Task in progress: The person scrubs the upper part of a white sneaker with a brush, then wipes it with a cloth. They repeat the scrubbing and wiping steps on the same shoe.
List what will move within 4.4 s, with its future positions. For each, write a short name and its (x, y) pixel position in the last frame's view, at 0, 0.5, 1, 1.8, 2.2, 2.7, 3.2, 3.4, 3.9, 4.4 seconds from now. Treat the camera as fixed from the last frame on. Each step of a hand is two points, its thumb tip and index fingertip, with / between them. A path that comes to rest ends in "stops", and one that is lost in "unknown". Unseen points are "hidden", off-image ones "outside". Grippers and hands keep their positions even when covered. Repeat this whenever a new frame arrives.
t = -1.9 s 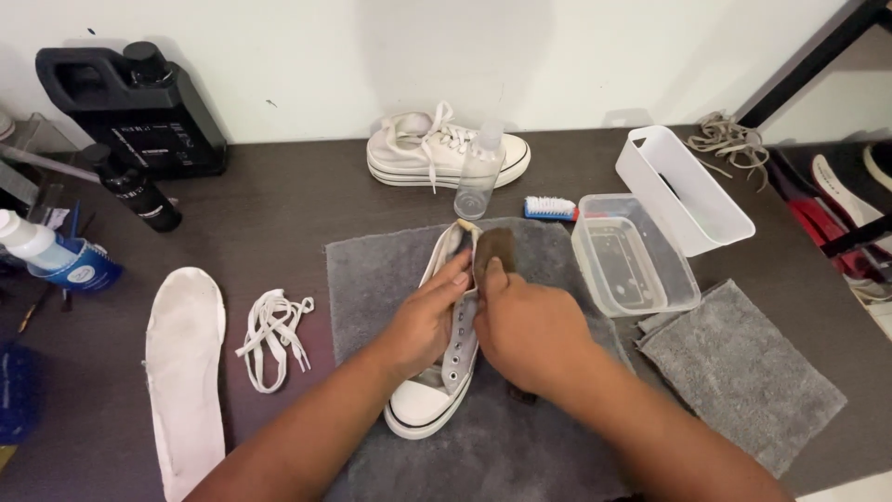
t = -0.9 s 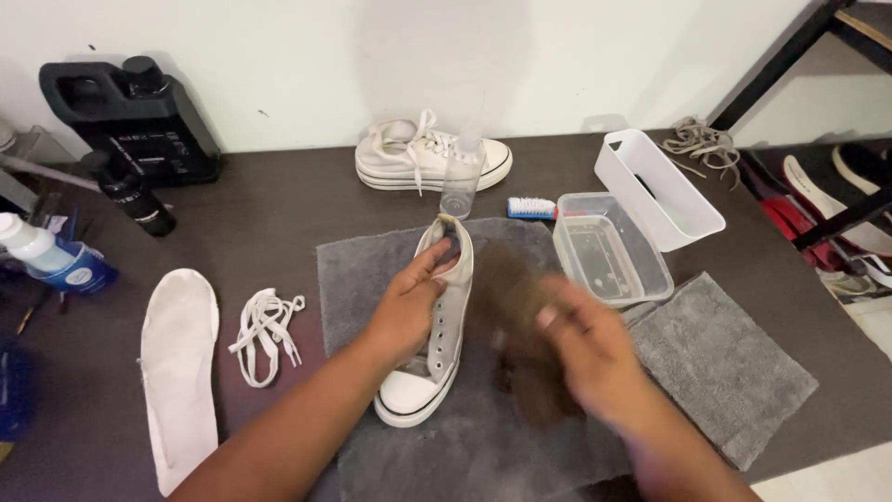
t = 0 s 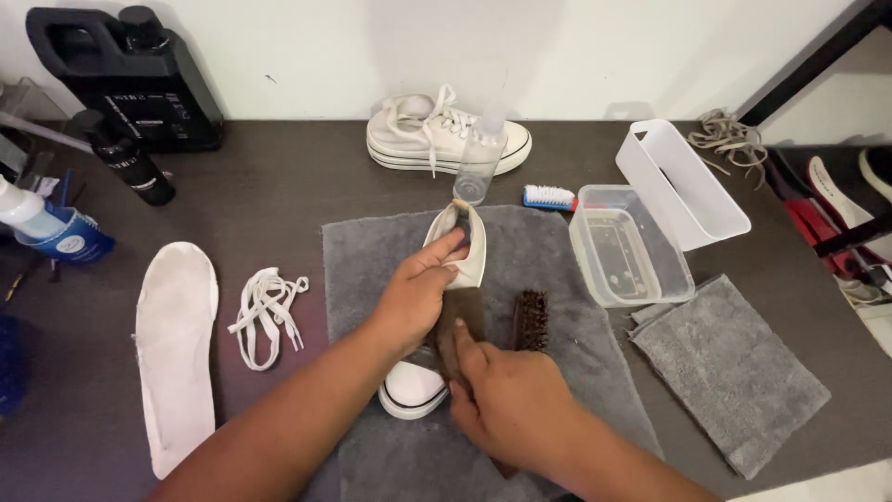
white sneaker without laces: (435, 314) (451, 319) (464, 311) (445, 326) (444, 322) (450, 323) (462, 326) (451, 316) (447, 320) (439, 325)
brown cloth: (461, 335) (564, 323) (475, 302) (442, 310) (464, 318) (465, 311) (463, 305) (585, 315) (569, 255) (506, 255)
left hand: (455, 268)/(463, 231) (467, 272)/(469, 232) (429, 250)/(451, 282) (447, 254)/(430, 245) (474, 262)/(478, 234) (464, 252)/(463, 239) (452, 241)/(460, 216) (516, 273)/(521, 220) (501, 271)/(482, 246) (470, 268)/(474, 215)
right hand: (454, 389)/(455, 325) (566, 347)/(580, 295) (497, 438)/(501, 371) (466, 325)/(493, 301) (478, 324)/(487, 306) (476, 329)/(483, 303) (510, 321)/(516, 263) (538, 362)/(573, 261) (551, 254)/(582, 191) (485, 289)/(502, 245)

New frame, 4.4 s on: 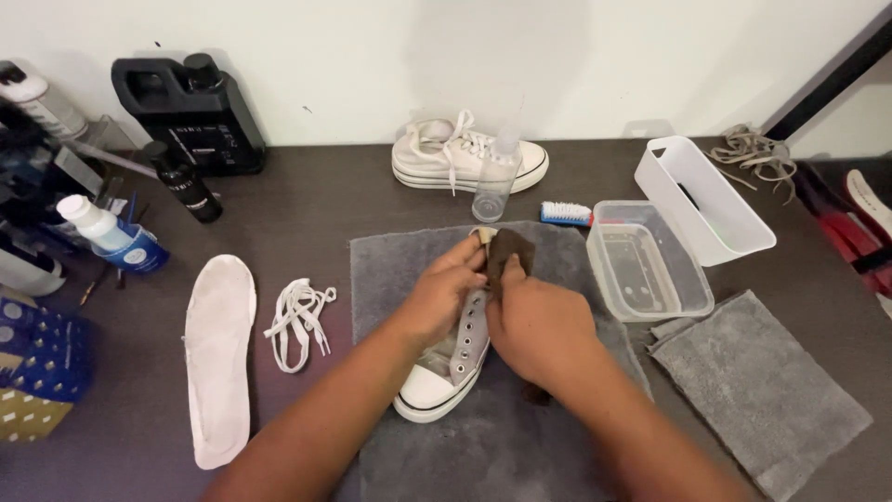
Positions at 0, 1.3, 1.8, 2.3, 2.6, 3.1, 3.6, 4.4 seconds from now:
white sneaker without laces: (454, 335) (454, 328) (459, 326) stops
brown cloth: (510, 265) (503, 315) (694, 402) (742, 362) (753, 384) stops
wooden brush with dark bristles: (555, 349) (555, 349) (555, 349) (555, 349) (555, 349) (559, 354) (565, 353) (519, 354)
left hand: (484, 280)/(489, 229) (478, 269)/(479, 224) (495, 296)/(490, 267) (477, 291)/(480, 312) (476, 289)/(473, 317) (465, 283)/(472, 305) (470, 286)/(473, 310) (487, 295)/(481, 310)
right hand: (497, 300)/(515, 258) (479, 363)/(496, 313) (707, 433)/(734, 371) (731, 393)/(774, 359) (648, 418)/(669, 356) (550, 422)/(556, 302) (544, 424)/(550, 309) (505, 429)/(520, 338)

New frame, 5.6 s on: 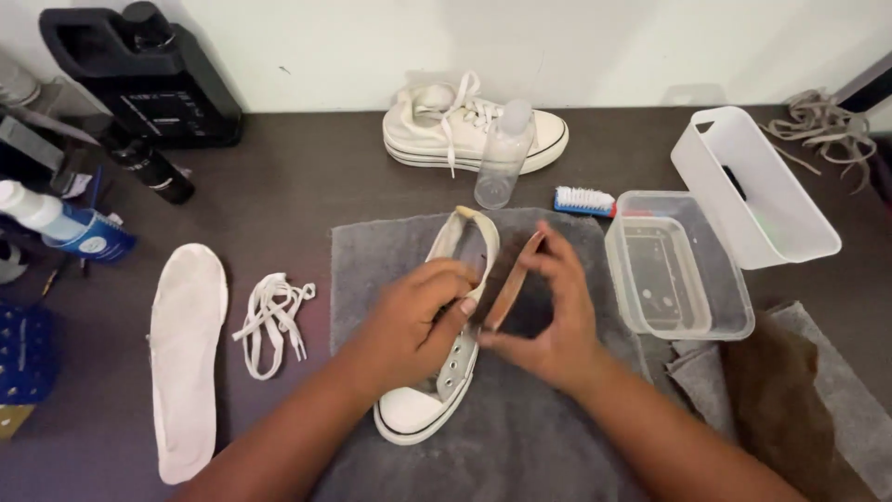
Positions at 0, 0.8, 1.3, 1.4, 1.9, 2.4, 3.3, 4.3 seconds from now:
wooden brush with dark bristles: (507, 284) (490, 326) (497, 315) (513, 282) (481, 344) (482, 329) (509, 287) (756, 266)
left hand: (470, 297)/(468, 307) (464, 303)/(445, 317) (468, 300)/(457, 315) (473, 301)/(464, 316) (471, 297)/(461, 314) (467, 295)/(461, 314) (468, 306)/(458, 319) (465, 307)/(447, 326)
right hand: (478, 368)/(515, 278) (471, 382)/(504, 292) (473, 390)/(502, 294) (473, 358)/(512, 275) (468, 413)/(486, 318) (466, 383)/(506, 282) (486, 344)/(533, 249) (697, 329)/(845, 220)

